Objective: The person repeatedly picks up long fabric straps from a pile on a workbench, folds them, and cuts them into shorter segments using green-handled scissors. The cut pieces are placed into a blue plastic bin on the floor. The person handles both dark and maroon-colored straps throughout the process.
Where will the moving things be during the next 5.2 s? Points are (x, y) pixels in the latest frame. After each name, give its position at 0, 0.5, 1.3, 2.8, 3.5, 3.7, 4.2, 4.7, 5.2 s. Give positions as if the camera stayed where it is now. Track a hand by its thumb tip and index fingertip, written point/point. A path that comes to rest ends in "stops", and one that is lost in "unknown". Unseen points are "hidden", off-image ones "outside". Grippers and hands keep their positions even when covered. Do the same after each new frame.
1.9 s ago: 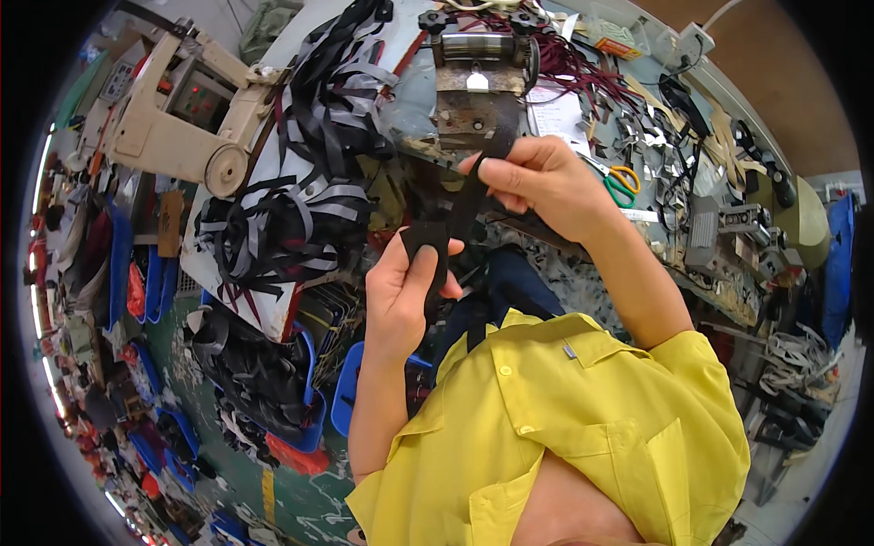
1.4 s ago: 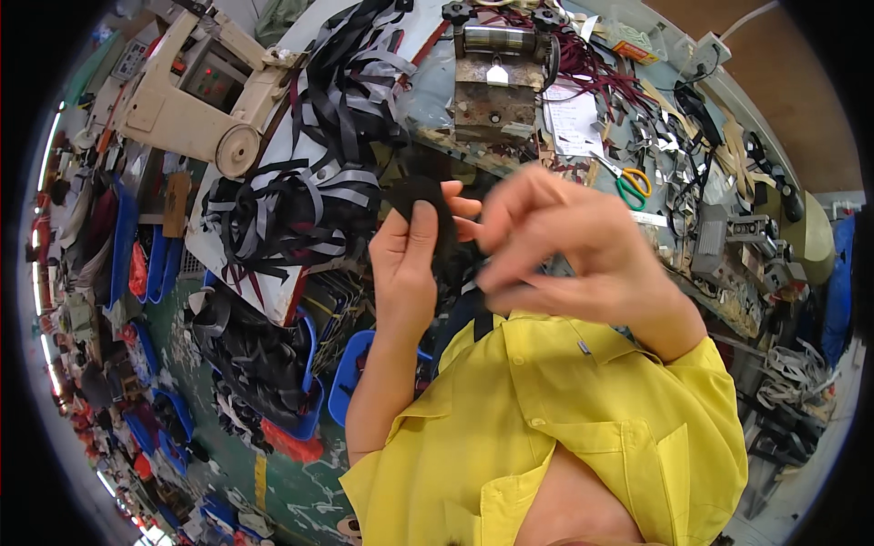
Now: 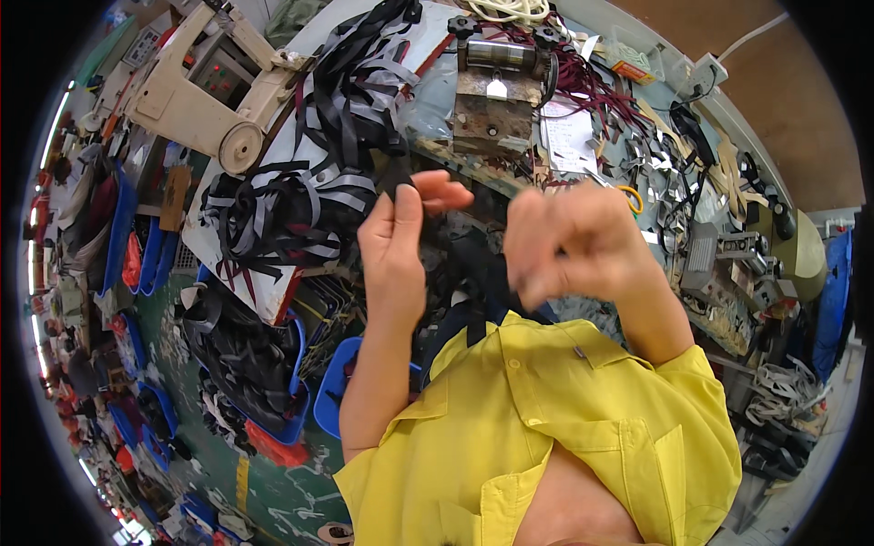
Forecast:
green and orange scissors: (630, 198) (630, 198) (628, 193) (546, 182) (539, 239) (544, 233) (605, 192) (614, 189) (614, 189)
bunch of black straps: (396, 180) (511, 175) (509, 141) (480, 187) (512, 208) (528, 205) (505, 166) (485, 126) (457, 135)
left hand: (422, 187)/(459, 182) (514, 192)/(529, 198) (514, 147)/(515, 134) (465, 194)/(458, 169) (505, 176)/(502, 180) (521, 178)/(518, 181) (479, 150)/(483, 149) (453, 119)/(481, 130) (398, 130)/(444, 130)
right hand: (523, 291)/(529, 274) (528, 177)/(533, 163) (631, 204)/(638, 190) (492, 214)/(513, 184) (547, 268)/(536, 259) (544, 252)/(541, 257) (605, 196)/(615, 190) (497, 153)/(507, 131) (455, 151)/(469, 131)

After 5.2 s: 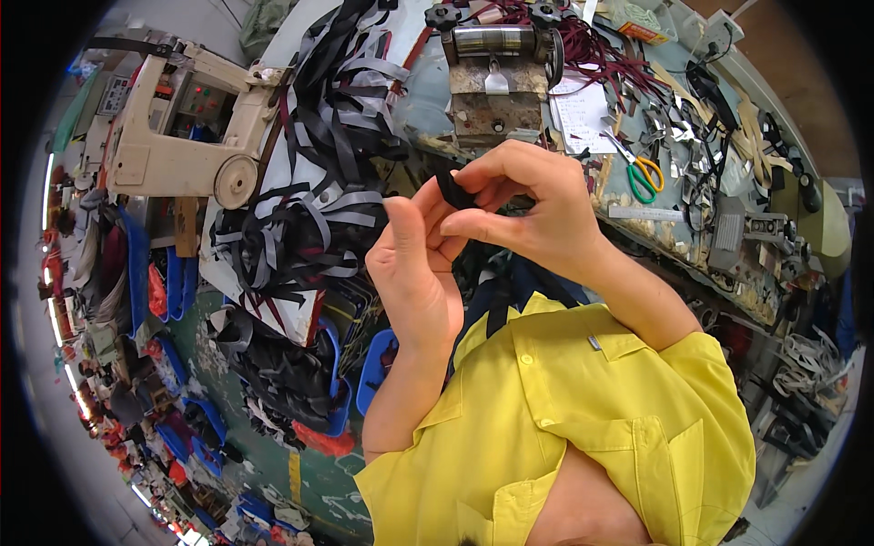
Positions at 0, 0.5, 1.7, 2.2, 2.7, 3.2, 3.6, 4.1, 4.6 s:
metal strap folding guide: (496, 82) (496, 82) (499, 114) (520, 132) (534, 147) (499, 99) (494, 81) stops
bunch of black straps: (455, 191) (439, 182) (472, 172) (499, 191) (496, 205) (474, 122) (472, 204) (469, 300) (465, 374)
black fabric strap: hidden hidden (521, 161) (525, 151) (529, 165) (492, 105) (490, 159) (495, 214) (510, 243)
left hand: (383, 209)/(440, 180) (401, 202)/(431, 198) (500, 144)/(500, 138) (529, 167)/(526, 169) (523, 179)/(518, 182) (489, 109)/(500, 126) (496, 228)/(508, 249) (487, 371)/(498, 380) (487, 399)/(496, 407)
right hand: (456, 210)/(469, 180) (458, 205)/(463, 186) (518, 133)/(523, 142) (528, 131)/(525, 142) (535, 110)/(527, 129) (546, 103)/(539, 102) (557, 138)/(553, 142) (559, 111)/(558, 113) (589, 80)/(585, 81)

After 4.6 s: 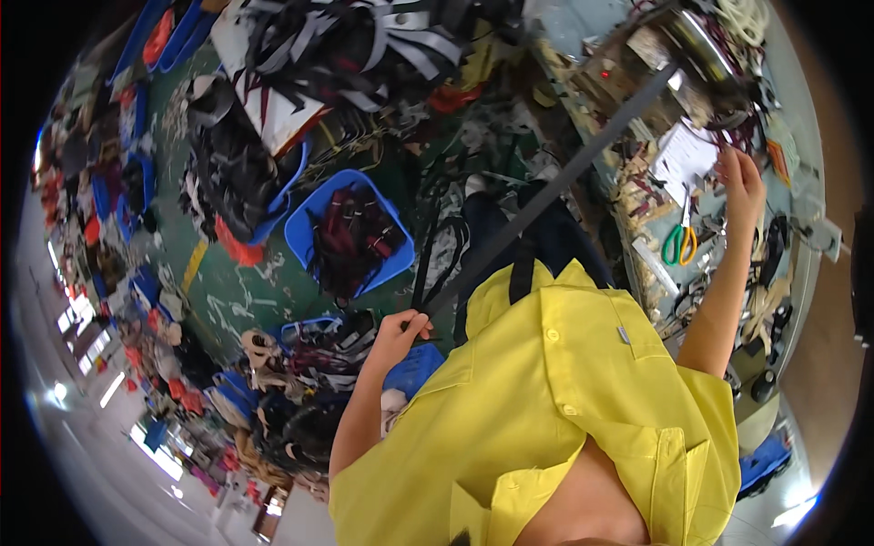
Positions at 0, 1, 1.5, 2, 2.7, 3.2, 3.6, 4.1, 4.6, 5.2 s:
bunch of black straps: (419, 280) (413, 313) (428, 292) hidden hidden (602, 97) (623, 82) (651, 99) (658, 185) (625, 210)
black fabric strap: (546, 195) (547, 214) (546, 180) (539, 174) (598, 121) (649, 76) (704, 23) hidden hidden hidden
black fabric strap: hidden hidden hidden hidden hidden hidden hidden hidden (660, 122) (625, 133)
left hand: (425, 318)/(427, 329) (412, 342)/(413, 355) (401, 343)/(404, 359) (411, 329)/(414, 345) (534, 197)/(536, 211) (632, 99)/(628, 114) (647, 83)/(643, 95) (644, 65)/(661, 55) (626, 95)/(670, 93) (585, 91)/(665, 115)
right hand: (731, 155)/(725, 149) (775, 147)/(772, 142) (786, 110)/(780, 109) (738, 52)/(729, 53) (701, 40)/(691, 52) (694, 33)/(679, 42) (726, 19)/(712, 20) (717, 146)/(723, 136) (642, 152)/(658, 138) (623, 166)/(635, 153)

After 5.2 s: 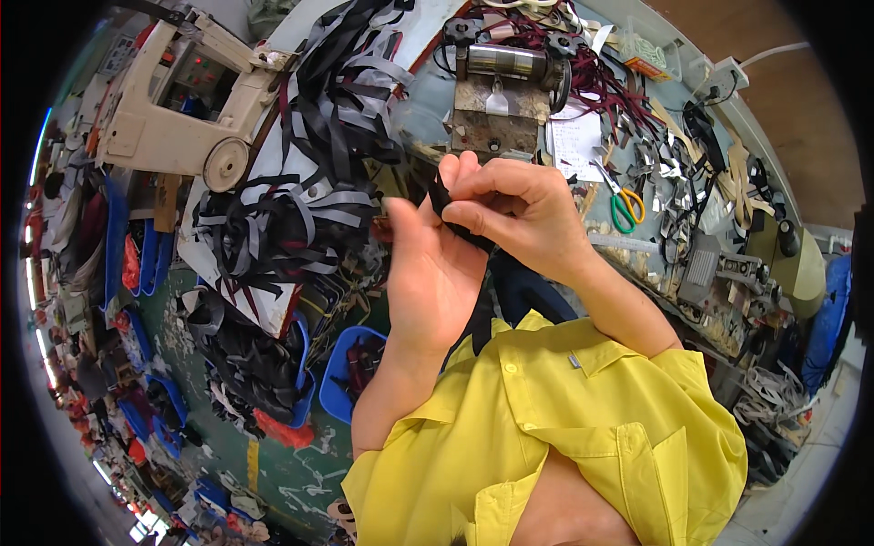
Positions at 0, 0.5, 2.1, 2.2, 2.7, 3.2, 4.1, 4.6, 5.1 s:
metal strap folding guide: (497, 100) (497, 100) (502, 192) (503, 181) (503, 105) stops
bunch of black straps: (471, 238) (319, 246) (475, 226) (477, 204) (471, 184) (429, 368) (429, 424) (426, 469) (482, 285)
black fabric strap: (441, 195) (660, 232) (509, 195) (507, 180) (491, 133) (486, 249) (486, 300) (486, 218) (515, 259)
left hand: (390, 199)/(463, 160) (261, 183)/(251, 186) (505, 204)/(502, 206) (503, 186)/(508, 197) (491, 172)/(496, 188) (447, 392)/(451, 399) (443, 441)/(447, 446) (428, 509)/(422, 512) (496, 289)/(498, 295)
right hand: (458, 213)/(462, 199) (803, 227)/(800, 212) (521, 141)/(513, 154) (528, 133)/(519, 138) (572, 153)/(564, 156) (581, 138)/(577, 139) (581, 145)/(580, 145) (484, 193)/(467, 206) (495, 343)/(493, 341)

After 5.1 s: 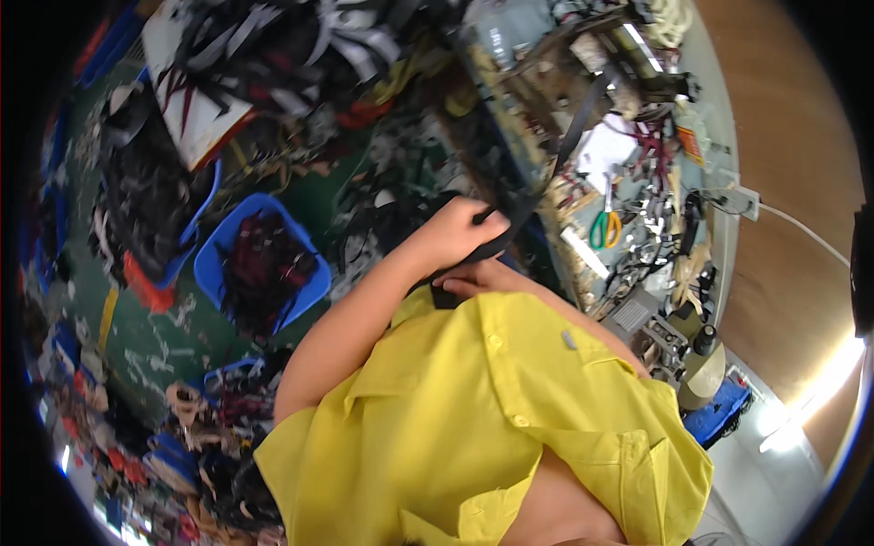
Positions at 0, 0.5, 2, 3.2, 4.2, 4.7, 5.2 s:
metal strap folding guide: (605, 85) (605, 85) (605, 85) (605, 85) (605, 85) (596, 67) (603, 152)
bunch of black straps: (481, 217) (384, 264) (501, 206) (606, 123) (490, 77) hidden hidden
black fabric strap: (526, 212) (513, 170) (558, 128) hidden hidden hidden hidden
black fabric strap: hidden hidden hidden hidden (677, 259) (644, 277) (600, 170)
left hand: (496, 230)/(490, 237) (405, 313)/(407, 297) (526, 199)/(525, 213) (605, 76)/(623, 94) outside (591, 72)/(579, 71) (582, 174)/(580, 157)
right hand: (452, 285)/(447, 281) (599, 139)/(580, 137) (638, 41)/(618, 54) (680, 161)/(681, 155) (724, 288)/(724, 284) (646, 277)/(650, 274) (620, 184)/(610, 193)

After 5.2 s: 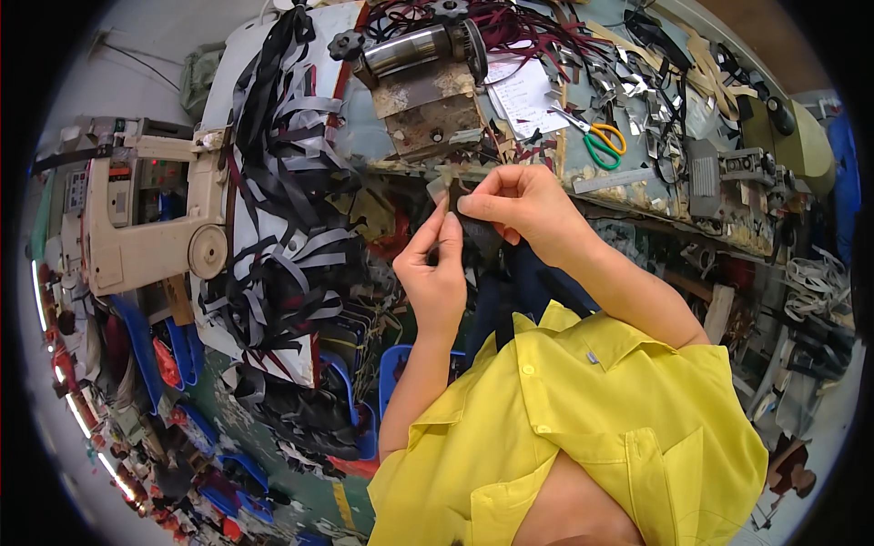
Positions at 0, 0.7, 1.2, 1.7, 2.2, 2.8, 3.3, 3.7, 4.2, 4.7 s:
metal strap folding guide: (441, 190) (471, 216) (449, 152) (418, 92) stops
black fabric strap: (455, 202) (472, 224) (442, 157) (432, 152) (456, 221) (455, 182) (462, 213) hidden hidden hidden
left hand: (451, 219)/(446, 202) (475, 244)/(473, 244) (443, 166)/(456, 175) (452, 209)/(464, 222) (503, 413)/(498, 409) (487, 265)/(497, 263) (495, 369)/(501, 378) unknown
right hand: (466, 202)/(478, 207) (462, 166)/(457, 181) (478, 103)/(471, 117) (507, 132)/(506, 141) (442, 123)/(435, 141) (512, 288)/(503, 275) (507, 179)/(499, 165) (515, 120)/(508, 110) (505, 22)/(504, 23) (433, 7)/(440, 15)

